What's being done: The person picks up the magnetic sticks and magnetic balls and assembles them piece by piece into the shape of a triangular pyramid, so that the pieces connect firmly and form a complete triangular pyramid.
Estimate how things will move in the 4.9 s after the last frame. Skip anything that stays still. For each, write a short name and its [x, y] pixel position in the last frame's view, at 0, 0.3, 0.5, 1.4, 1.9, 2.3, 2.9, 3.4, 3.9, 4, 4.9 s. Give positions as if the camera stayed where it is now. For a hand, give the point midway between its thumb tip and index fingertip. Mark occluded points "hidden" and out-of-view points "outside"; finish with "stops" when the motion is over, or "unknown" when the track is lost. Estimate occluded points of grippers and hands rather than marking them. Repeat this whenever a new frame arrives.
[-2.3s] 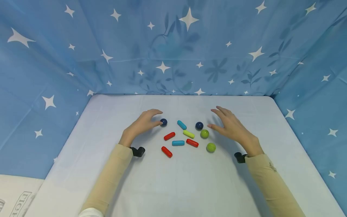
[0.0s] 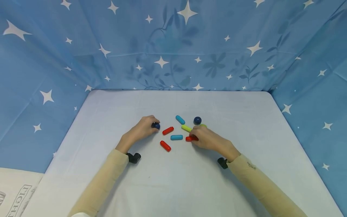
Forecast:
dark blue magnetic ball: [156, 126] [156, 130] [158, 130] [174, 143] [173, 142] stops
red magnetic stick: [191, 139] [190, 139] [189, 138] [188, 140] [185, 140] [183, 142] [182, 144] stops
left hand: [161, 127] [162, 131] [164, 131] [180, 144] stops
right hand: [194, 140] [193, 141] [191, 141] [191, 142] [187, 143] [186, 144] [185, 146] [183, 148] [196, 141] [199, 140] [206, 144]

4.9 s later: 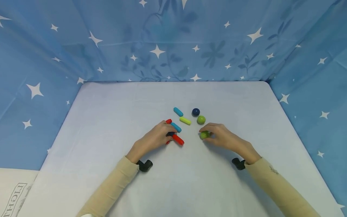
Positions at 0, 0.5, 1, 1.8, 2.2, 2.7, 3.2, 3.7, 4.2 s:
green magnetic ball: [204, 135] [194, 139] [189, 140] [184, 142] [181, 144] [175, 148] stops
left hand: [177, 137] [178, 134] [179, 134] [176, 131] stops
right hand: [205, 137] [196, 141] [190, 143] [186, 145] [183, 147] [185, 141] [186, 124] [188, 122] [189, 123]

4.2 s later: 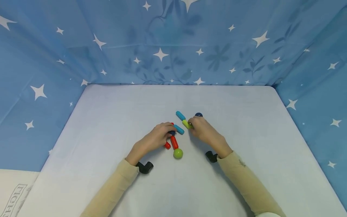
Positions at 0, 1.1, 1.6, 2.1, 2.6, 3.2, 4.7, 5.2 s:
dark blue magnetic ball: [172, 133] [172, 134] [172, 133] [172, 133] [173, 133] [174, 131] [178, 130] [178, 130]
red magnetic stick: [174, 143] [174, 143] [174, 143] [174, 143] [174, 143] [173, 141] [176, 136] [176, 136]
lime green magnetic stick: [187, 125] [191, 128] [189, 133] [184, 143] [183, 148] stops
green magnetic ball: [205, 125] [205, 125] [205, 125] [205, 125] [205, 125] [205, 125] [215, 125] [211, 126]
left hand: [177, 134] [177, 133] [176, 133] [176, 134] [177, 134] [177, 132] [183, 150] [183, 149]
right hand: [192, 127] [196, 128] [194, 134] [188, 144] [186, 148] [186, 149] [216, 120] [212, 125]

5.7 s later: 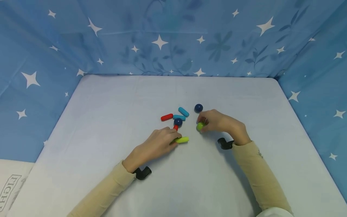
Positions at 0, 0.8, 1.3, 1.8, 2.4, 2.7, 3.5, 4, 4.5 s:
dark blue magnetic ball: [178, 122] [178, 122] [178, 122] [188, 129] stops
red magnetic stick: [176, 128] [176, 128] [176, 128] [182, 134] stops
lime green magnetic stick: [182, 140] [182, 140] [182, 140] [181, 147] stops
green magnetic ball: [200, 127] [193, 138] [193, 140] [191, 153] stops
right hand: [202, 128] [193, 140] [194, 137] [191, 118] [194, 116] [194, 115] [186, 111] [185, 113] [182, 116]

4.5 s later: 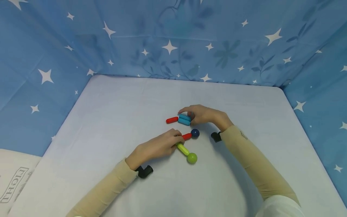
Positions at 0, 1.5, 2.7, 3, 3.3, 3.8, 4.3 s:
light blue magnetic stick: [185, 118] [208, 137] [201, 148] [201, 149] [200, 146] [198, 145] [198, 143]
right hand: [188, 119] [209, 140] [204, 144] [201, 148] [201, 143] [201, 141] [201, 140]

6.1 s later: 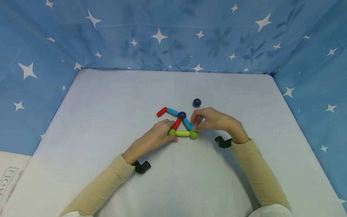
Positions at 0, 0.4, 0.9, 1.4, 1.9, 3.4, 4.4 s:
lime green magnetic stick: [183, 134] [183, 134] [183, 134] [183, 134] [183, 134] [185, 129] [186, 127]
green magnetic ball: [194, 134] [193, 134] [193, 134] [193, 134] [193, 134] [195, 126] [194, 122]
light blue magnetic stick: [188, 124] [188, 124] [188, 124] [188, 124] [188, 124] [185, 119] [185, 117]
light blue magnetic stick: [172, 112] [172, 112] [175, 112] [173, 110] [163, 100] [182, 107] [180, 109]
left hand: [179, 135] [178, 135] [179, 114] [178, 113] [167, 102] [184, 109] [183, 111]
right hand: [196, 128] [194, 134] [194, 135] [194, 135] [195, 135] [196, 127] [196, 122]

